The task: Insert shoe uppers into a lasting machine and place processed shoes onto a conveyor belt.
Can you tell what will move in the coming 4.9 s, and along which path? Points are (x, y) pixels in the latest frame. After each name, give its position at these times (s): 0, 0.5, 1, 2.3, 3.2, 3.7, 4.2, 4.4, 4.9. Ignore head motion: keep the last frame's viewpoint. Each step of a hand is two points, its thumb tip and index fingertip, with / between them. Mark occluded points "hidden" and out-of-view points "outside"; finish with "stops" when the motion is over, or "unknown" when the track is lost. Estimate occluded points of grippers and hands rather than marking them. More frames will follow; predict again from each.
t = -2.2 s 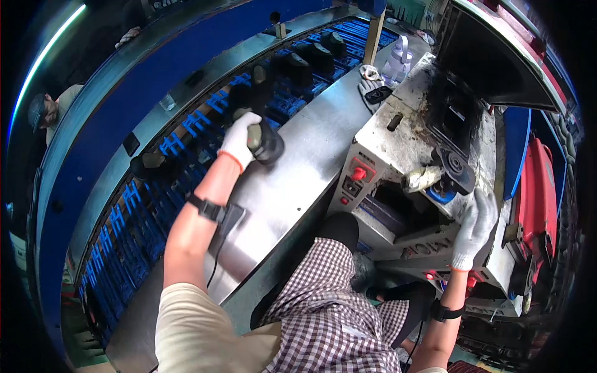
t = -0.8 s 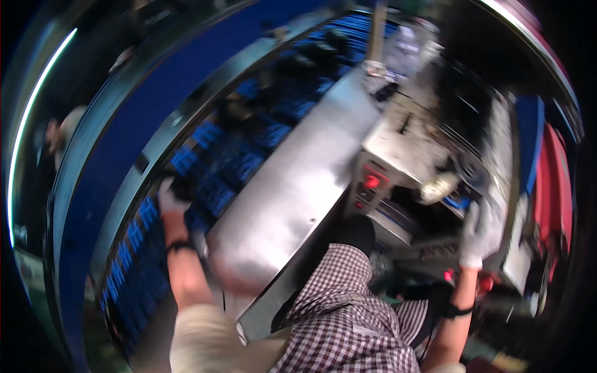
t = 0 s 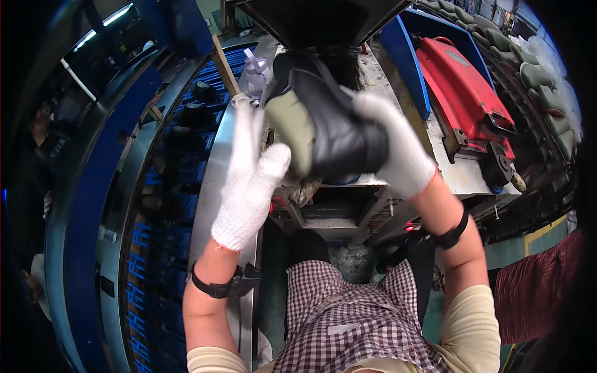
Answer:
black shoe on green last: (322, 121) (322, 68) (329, 71) hidden hidden hidden hidden hidden hidden
red press lid with black handle: (317, 19) (330, 5) (334, 8) (341, 76) (347, 72) stops
black rotary latch with taped handle: (504, 170) (504, 170) (504, 170) (499, 160) stops
left hand: (288, 145)/(250, 101) outside outside (350, 112)/(329, 110) (352, 105)/(328, 105) (353, 104)/(329, 104) (354, 104)/(329, 103) stops
right hand: (357, 91)/(322, 96) (296, 84)/(313, 72) (340, 86)/(342, 66) (502, 153)/(503, 146) (509, 155)/(507, 161) stops

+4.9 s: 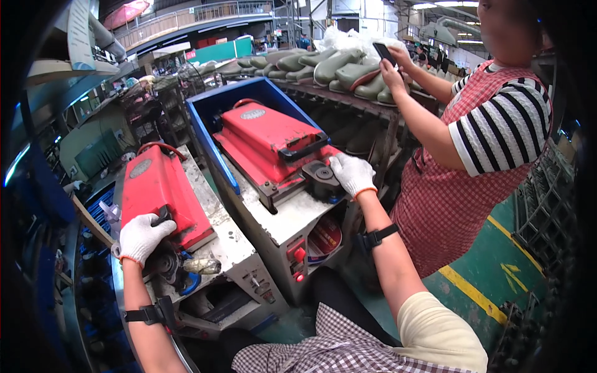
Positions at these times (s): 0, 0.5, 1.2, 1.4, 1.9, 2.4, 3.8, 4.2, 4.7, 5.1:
black shoe on green last: hidden hidden hidden hidden hidden hidden (269, 164) (184, 256) outside (113, 367)
red press lid with black handle: (160, 198) (162, 196) (146, 218) stops
red press lid with black handle: (269, 138) (269, 138) (269, 138) (269, 137) (268, 138) (270, 131) (256, 83) stops
black rotary latch with taped handle: (326, 174) (327, 174) (328, 173) (331, 174) (328, 175) (327, 182) hidden (329, 190) stops
left hand: (171, 226)/(160, 230) (173, 226)/(160, 229) (262, 186)/(249, 164) (307, 176)/(300, 149) (311, 168)/(306, 142) (300, 156)/(298, 127) (217, 156)/(215, 143) (178, 303)/(197, 265) outside/(132, 372) (102, 357)/(107, 357)
right hand: (332, 158)/(337, 164) (333, 159)/(337, 164) (336, 159)/(339, 161) (341, 159)/(341, 161) (341, 175)/(346, 167) (326, 198)/(324, 179) (308, 148)/(285, 149) (241, 238)/(218, 237) (219, 266)/(206, 251) (241, 252)/(242, 222)

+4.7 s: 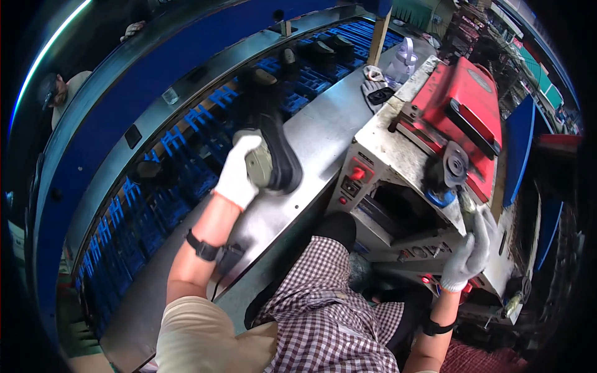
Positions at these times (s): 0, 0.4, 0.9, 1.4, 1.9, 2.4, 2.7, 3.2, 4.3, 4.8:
black shoe on green last: (271, 159) (232, 105) (236, 96) (236, 96) (236, 96) (236, 96) (236, 96) hidden hidden hidden
black shoe on green last: (149, 173) (149, 173) (149, 173) (147, 170) (222, 174) (516, 246) (540, 238) (529, 208) hidden hidden
red press lid with black handle: (558, 154) (558, 154) (558, 154) (558, 154) (558, 154) (558, 154) (558, 154) (558, 167) (544, 209) (539, 213)
black rotary latch with taped handle: (516, 300) (516, 300) (516, 300) (516, 300) (516, 300) (516, 300) (516, 300) (516, 300) (526, 290) (515, 289)
left hand: (254, 139)/(260, 137) (236, 91)/(239, 96) (201, 123)/(175, 122) (155, 160)/(155, 169) (198, 198)/(228, 170) (472, 282)/(477, 236) (549, 226)/(543, 193) unknown
right hand: (472, 230)/(480, 210) (466, 232)/(489, 223) (466, 227)/(491, 220) (463, 223)/(487, 216) (467, 229)/(482, 215) (508, 322)/(518, 254) (552, 252)/(547, 226) (522, 220)/(533, 205) (497, 299)/(507, 289) (517, 315)/(525, 310)

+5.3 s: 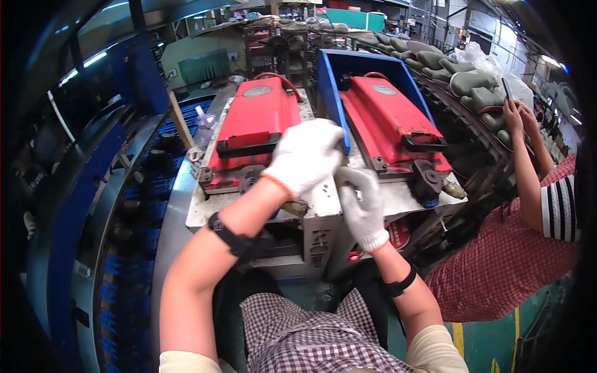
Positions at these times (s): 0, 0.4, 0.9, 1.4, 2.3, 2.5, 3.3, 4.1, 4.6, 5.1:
left hand: (335, 151)/(339, 135) (279, 158)/(262, 151) (281, 159)/(264, 150) (281, 159)/(263, 152) (286, 151)/(262, 154) stops
right hand: (345, 189)/(346, 171) (266, 205)/(264, 178) (267, 204)/(266, 178) stops

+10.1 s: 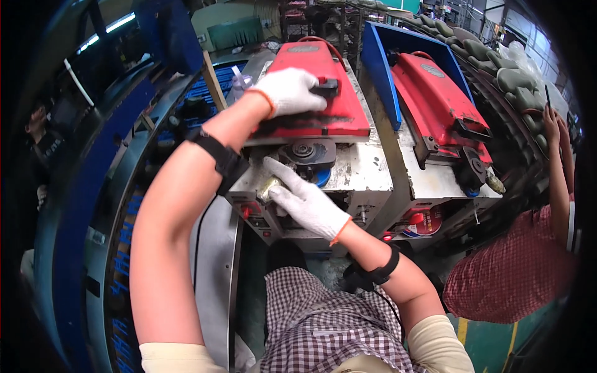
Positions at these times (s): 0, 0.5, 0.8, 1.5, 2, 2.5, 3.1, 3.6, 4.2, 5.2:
black shoe on green last: hidden (298, 97) (300, 91) (174, 174) (145, 197) (150, 191) stops
black shoe on green last: (118, 304) (118, 304) (118, 304) (118, 304) (118, 304) (118, 304) (133, 282) (199, 140) (296, 86) hidden
red press lid with black handle: (308, 91) (316, 32) (325, 22) (298, 29) (298, 29) (298, 29) (298, 29) (298, 29) (298, 29) (297, 92)
left hand: (322, 106)/(310, 98) (312, 14)/outside (298, 24)/outside (177, 174)/(183, 158) (154, 181)/(158, 189) (126, 242)/(110, 254) (132, 287)/(129, 274) (194, 153)/(217, 136) (217, 41)/(202, 4) (319, 112)/(311, 108)
right hand: (272, 190)/(268, 166) (296, 98)/(310, 77) (289, 103)/(297, 81) (233, 154)/(226, 123) (383, 106)/(375, 87) (386, 111)/(378, 94) (341, 126)/(332, 111) (220, 131)/(224, 125) (283, 94)/(303, 79) (299, 183)/(271, 187)

